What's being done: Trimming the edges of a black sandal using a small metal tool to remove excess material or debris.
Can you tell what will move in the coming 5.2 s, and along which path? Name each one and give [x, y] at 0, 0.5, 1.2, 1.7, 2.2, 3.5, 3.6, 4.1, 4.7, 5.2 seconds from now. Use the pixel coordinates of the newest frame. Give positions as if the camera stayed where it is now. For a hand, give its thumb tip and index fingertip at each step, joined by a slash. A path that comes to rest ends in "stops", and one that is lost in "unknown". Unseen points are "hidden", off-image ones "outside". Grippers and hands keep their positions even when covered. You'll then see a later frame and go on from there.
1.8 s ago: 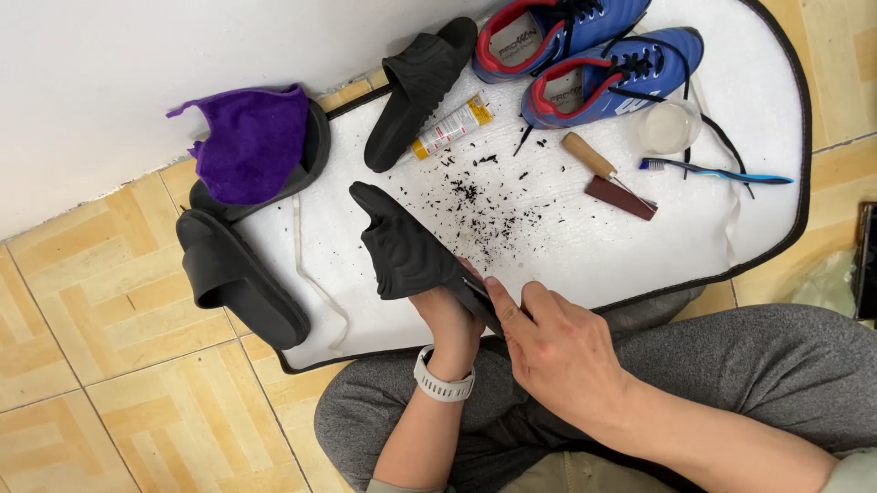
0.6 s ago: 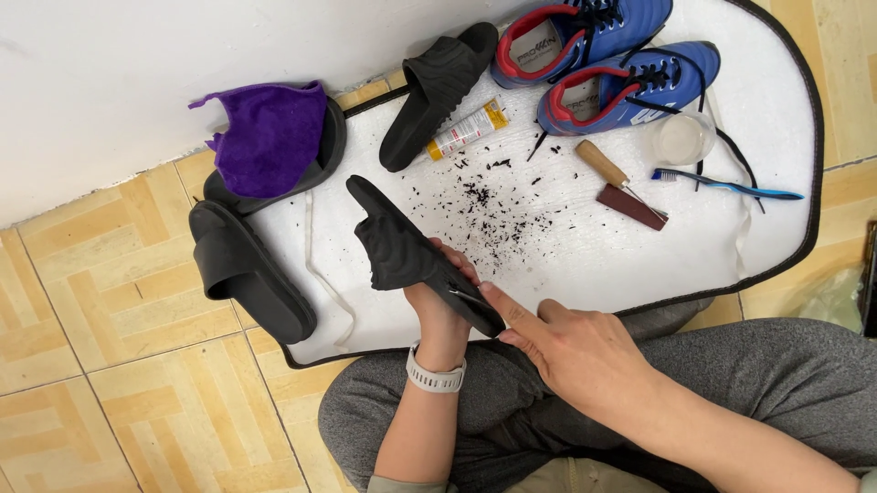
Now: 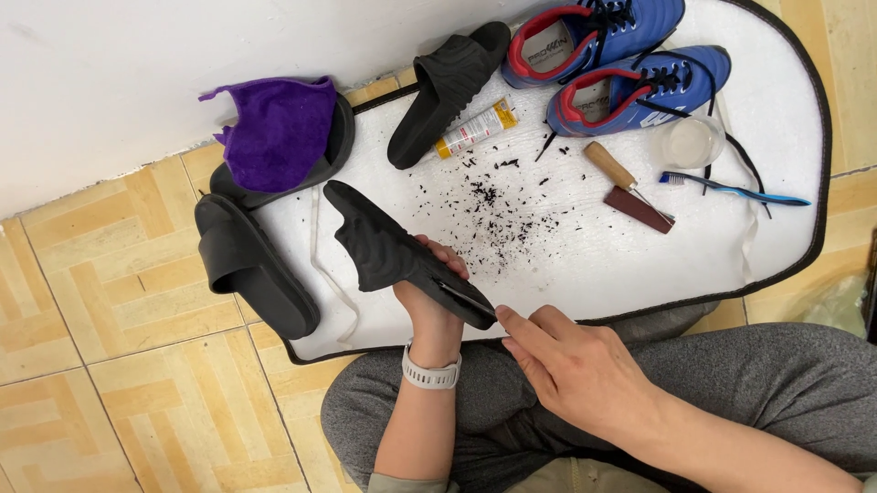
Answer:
black textured slide sandal: [401, 255] [415, 254] [421, 252] [411, 252] [414, 253] [422, 250] [420, 250] [412, 251] [418, 256] [424, 254]
small metal tool with wooden handle: [497, 318] [505, 312] [504, 311] [502, 322] [505, 314] [505, 315] [504, 317] [506, 327] [500, 335] [499, 332]
left hand: [412, 248]/[426, 244] [422, 250]/[440, 247] [429, 248]/[447, 245] [423, 252]/[437, 245] [422, 254]/[438, 249] [433, 245]/[452, 242] [431, 249]/[448, 244] [423, 249]/[438, 241] [431, 251]/[448, 246] [436, 250]/[453, 248]
right hand: [513, 345]/[501, 307] [526, 338]/[503, 306] [521, 335]/[500, 303] [529, 350]/[502, 316] [531, 332]/[508, 308] [511, 340]/[503, 309] [514, 343]/[504, 314] [516, 352]/[505, 320] [507, 352]/[497, 330] [501, 350]/[501, 333]

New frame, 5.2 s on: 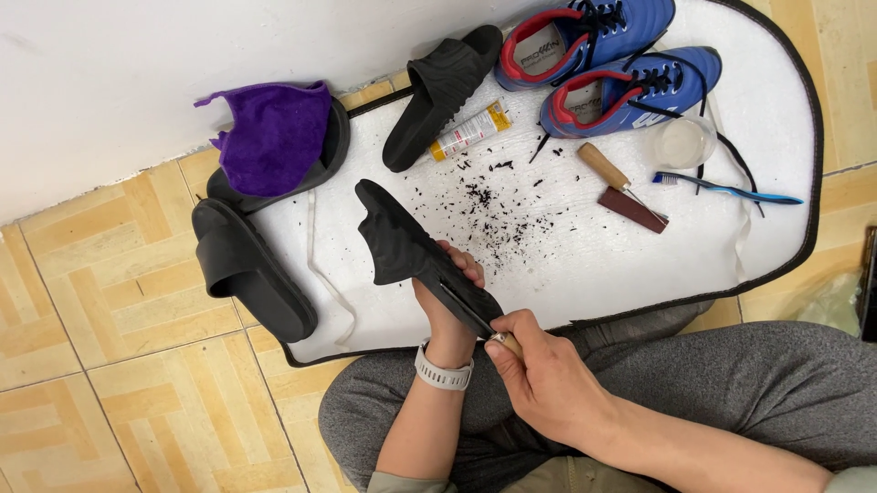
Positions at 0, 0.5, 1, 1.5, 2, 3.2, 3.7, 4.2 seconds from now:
black textured slide sandal: [419, 256] [406, 256] [404, 259] [413, 261] [414, 257] [476, 252] [415, 247] [412, 256]
small metal tool with wooden handle: [493, 333] [500, 338] [492, 336] [491, 337] [499, 323] [597, 280] [512, 318] [499, 330]
left hand: [431, 252]/[448, 249] [413, 253]/[434, 242] [414, 253]/[432, 244] [425, 254]/[442, 249] [425, 252]/[444, 251] [447, 238]/[462, 247] [428, 241]/[447, 241] [424, 249]/[439, 245]
right hand: [495, 351]/[495, 333] [507, 358]/[502, 342] [499, 356]/[495, 340] [494, 357]/[495, 339] [502, 342]/[504, 321] [623, 304]/[608, 281] [524, 344]/[512, 312] [509, 349]/[502, 323]

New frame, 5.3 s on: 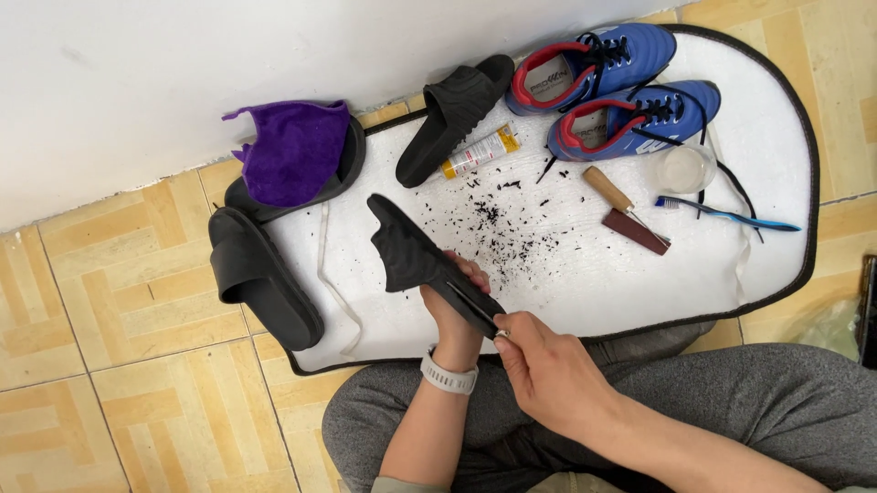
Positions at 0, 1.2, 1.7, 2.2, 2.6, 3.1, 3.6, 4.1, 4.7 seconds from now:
black textured slide sandal: [426, 263] [407, 271] [417, 273] [421, 271] [409, 269] stops
small metal tool with wooden handle: [499, 330] [501, 348] [494, 344] [494, 339] [496, 347] [493, 338] [494, 330] [494, 342] [490, 337]
left hand: [442, 263]/[454, 259] [417, 264]/[432, 253] [428, 266]/[442, 257] [432, 264]/[447, 262] [417, 264]/[435, 254] [426, 262]/[442, 256] [424, 257]/[442, 253] [412, 260]/[432, 251] [424, 260]/[441, 254]
right hand: [501, 346]/[501, 330] [508, 364]/[501, 345] [499, 360]/[495, 339] [496, 355]/[494, 334] [499, 364]/[496, 340] [498, 356]/[493, 333] [492, 348]/[493, 323] [501, 360]/[498, 336] [494, 355]/[491, 331]

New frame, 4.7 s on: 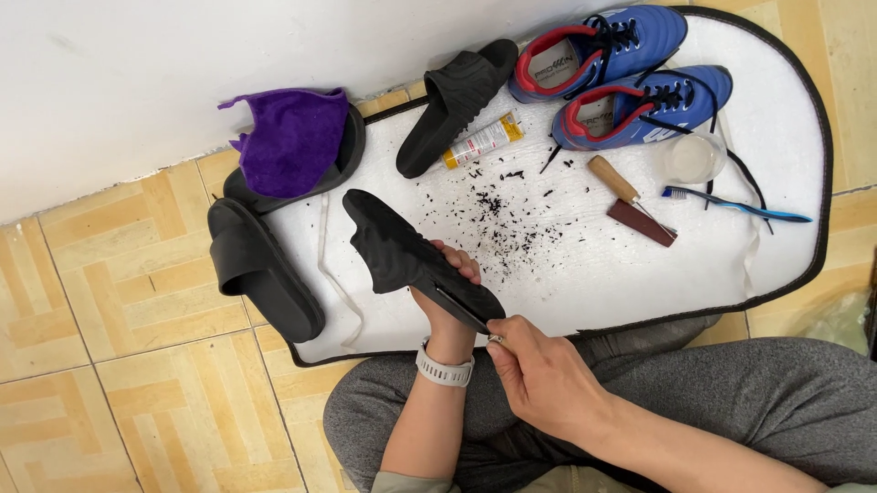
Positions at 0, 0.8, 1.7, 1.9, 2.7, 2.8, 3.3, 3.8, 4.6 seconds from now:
small metal tool with wooden handle: [492, 334] [496, 323] [505, 314] [504, 308] [507, 306] [507, 305] [503, 327] [510, 340] [497, 337]
right hand: [496, 352]/[493, 328] [499, 342]/[498, 321] [525, 319]/[503, 310] [522, 313]/[503, 305] [525, 312]/[509, 305] [521, 318]/[507, 299] [508, 345]/[501, 328] [516, 356]/[512, 343] [501, 352]/[493, 340]

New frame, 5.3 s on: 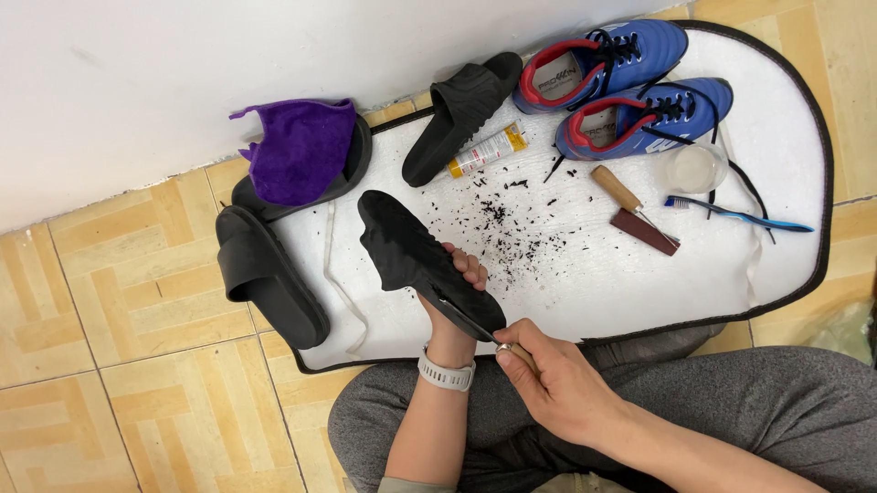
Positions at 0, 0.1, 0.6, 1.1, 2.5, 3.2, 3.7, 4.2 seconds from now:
black textured slide sandal: [423, 263] [427, 262] [431, 262] [419, 254] [425, 254] stops
small metal tool with wooden handle: [499, 342] [500, 340] [500, 330] [501, 336] [516, 319] [520, 326] [512, 307] [513, 314]
right hand: [504, 358]/[496, 344] [504, 356]/[498, 341] [501, 346]/[501, 328] [506, 353]/[502, 335] [531, 326]/[518, 314] [526, 341]/[524, 318] [530, 327]/[517, 303] [519, 327]/[515, 307]

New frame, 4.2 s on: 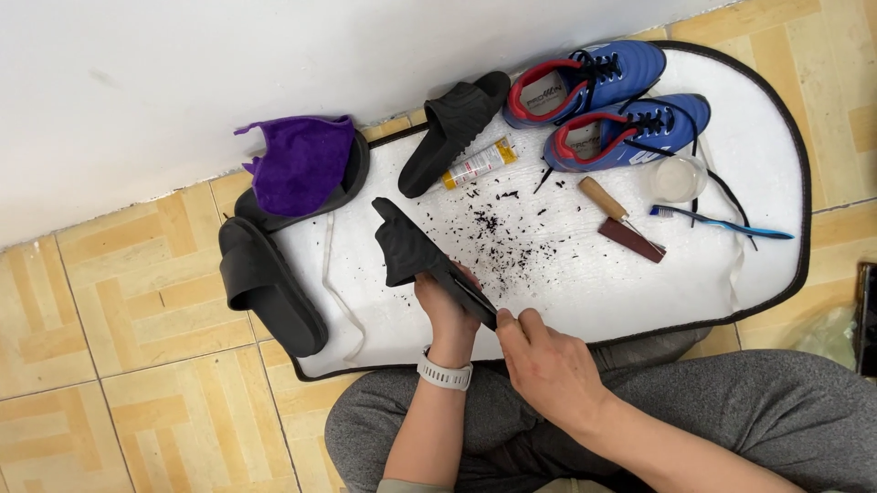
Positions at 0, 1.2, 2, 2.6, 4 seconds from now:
black textured slide sandal: [426, 260] [439, 240] [417, 178] [446, 226] [400, 227]
small metal tool with wooden handle: [504, 319] [557, 305] [517, 211] [529, 303] [512, 296]
left hand: [427, 263]/[450, 269] [421, 224]/[440, 229] [408, 175]/[423, 186] [427, 228]/[448, 236] [412, 260]/[430, 260]
right hand: [510, 332]/[506, 312] [568, 305]/[549, 307] [524, 224]/[504, 196] [548, 331]/[519, 298] [551, 333]/[514, 294]

